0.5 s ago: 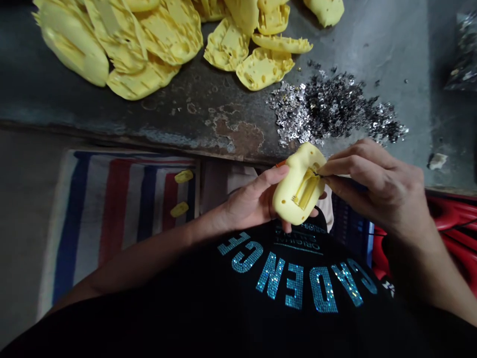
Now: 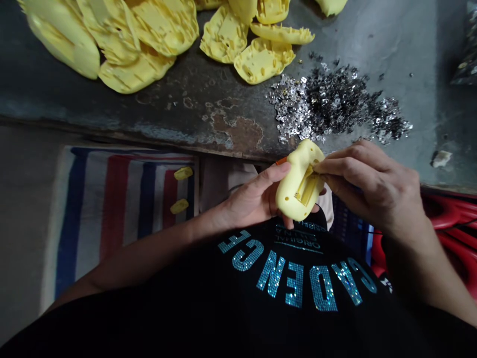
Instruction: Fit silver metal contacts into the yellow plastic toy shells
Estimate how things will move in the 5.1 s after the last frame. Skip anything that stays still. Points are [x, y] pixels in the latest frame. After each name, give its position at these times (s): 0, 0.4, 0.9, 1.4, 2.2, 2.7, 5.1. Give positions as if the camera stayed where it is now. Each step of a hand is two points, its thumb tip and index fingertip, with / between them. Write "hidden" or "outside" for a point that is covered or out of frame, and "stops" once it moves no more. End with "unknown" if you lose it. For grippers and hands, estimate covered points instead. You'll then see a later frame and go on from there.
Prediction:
yellow plastic toy shell: [300, 180] [305, 178] [312, 182] [233, 140] [289, 177] [295, 182] [169, 193]
yellow plastic toy shell: [282, 34] [282, 34] [282, 34] [282, 34] [282, 34] [282, 34] [275, 12]
left hand: [292, 160]/[319, 163] [302, 182]/[307, 162] [300, 197]/[304, 184] [195, 133]/[226, 116] [264, 161]/[297, 162] [275, 163]/[311, 179] [174, 129]/[166, 84]
right hand: [323, 177]/[311, 175] [314, 180]/[319, 144] [310, 184]/[329, 144] [286, 145]/[285, 144] [299, 163]/[302, 166] [297, 167]/[302, 161] outside

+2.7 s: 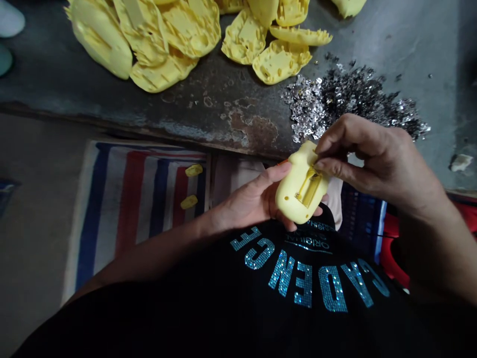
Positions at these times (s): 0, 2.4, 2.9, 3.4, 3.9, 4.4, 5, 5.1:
yellow plastic toy shell: [303, 183] [180, 188] stops
yellow plastic toy shell: [300, 36] [298, 4] [296, 173] stops
left hand: [294, 160]/[326, 178] [200, 125]/[193, 83] [295, 140]/[320, 172] [296, 135]/[320, 156] [305, 138]/[327, 163] [301, 140]/[324, 163] stops
right hand: [313, 165]/[319, 159] outside [362, 169]/[357, 160] [377, 144]/[374, 144] [377, 155]/[373, 151] [382, 158]/[378, 157] stops

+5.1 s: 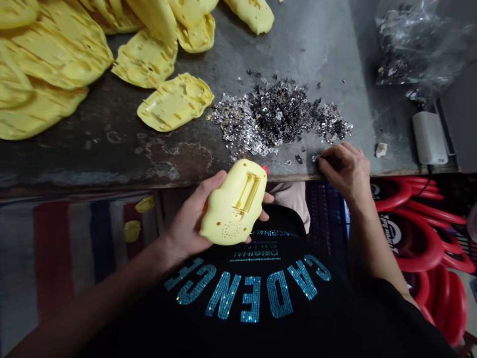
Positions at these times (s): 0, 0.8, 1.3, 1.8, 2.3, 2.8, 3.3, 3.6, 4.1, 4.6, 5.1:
yellow plastic toy shell: [234, 202] [235, 203] [233, 202] [234, 203] [245, 207] [249, 217] stops
small silver metal contact: [315, 157] [313, 157] [318, 153] [323, 157] [319, 158] [270, 183] [266, 191] [266, 187] [266, 188] [265, 188] [275, 188]
left hand: [228, 168]/[265, 182] [227, 170]/[265, 181] [225, 170]/[264, 179] [226, 170]/[264, 181] [238, 172]/[275, 181] [240, 177]/[281, 188] [244, 181]/[281, 187] [243, 178]/[282, 186] [242, 179]/[278, 190] [245, 181]/[281, 196] [243, 183]/[286, 191]
right hand: [321, 160]/[321, 160] [317, 158]/[316, 156] [321, 158]/[321, 155] [322, 162]/[323, 157] [322, 164]/[319, 162] [278, 192]/[267, 191] [277, 198]/[260, 195] [280, 194]/[260, 191] [281, 193]/[260, 192] [281, 191]/[262, 192] [279, 189]/[267, 190]

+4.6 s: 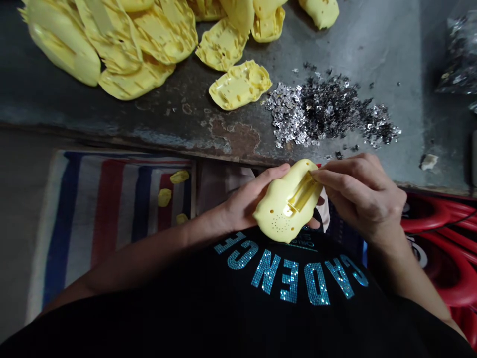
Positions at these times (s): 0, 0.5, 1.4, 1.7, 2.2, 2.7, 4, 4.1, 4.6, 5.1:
yellow plastic toy shell: [288, 201] [290, 201] [297, 201] [294, 199] [296, 199] [295, 202] [296, 206] [297, 206] [298, 207] [295, 203]
small silver metal contact: [311, 173] [321, 174] [316, 177] [316, 173] [324, 174] [321, 175] [319, 178] [320, 179] [320, 180] [326, 173]
left hand: [290, 164]/[320, 185] [294, 164]/[325, 182] [303, 172]/[317, 167] [297, 166]/[317, 172] [299, 170]/[315, 170] [301, 168]/[321, 174] [302, 171]/[321, 185] [302, 172]/[321, 185] [306, 174]/[323, 180] [297, 167]/[321, 184]
right hand: [323, 180]/[311, 175] [322, 177]/[316, 174] [319, 175]/[320, 184] [320, 174]/[322, 181] [325, 176]/[333, 183] [317, 182]/[327, 181] [324, 182]/[330, 183] [322, 182]/[328, 183] [322, 184]/[326, 185] [329, 177]/[331, 178]

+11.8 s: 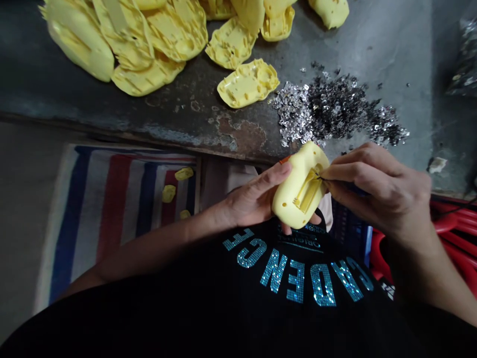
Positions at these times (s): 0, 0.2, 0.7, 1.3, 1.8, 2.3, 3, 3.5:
yellow plastic toy shell: [301, 185] [302, 185] [304, 187] [304, 187] [306, 185] stops
small silver metal contact: [318, 175] [318, 175] [319, 177] [316, 175] [321, 180] [322, 186] [320, 183] [320, 180]
left hand: [288, 158]/[322, 170] [291, 160]/[325, 168] [293, 161]/[328, 167] [298, 164]/[326, 166] [294, 160]/[324, 162] [304, 176]/[323, 161] [307, 185]/[319, 164] [298, 167]/[324, 163]
right hand: [325, 181]/[316, 181] [323, 183]/[321, 184] [325, 183]/[322, 184] [326, 186]/[317, 183] [335, 185]/[324, 182] [324, 189]/[330, 194] [324, 182]/[328, 186] [332, 189]/[319, 183]

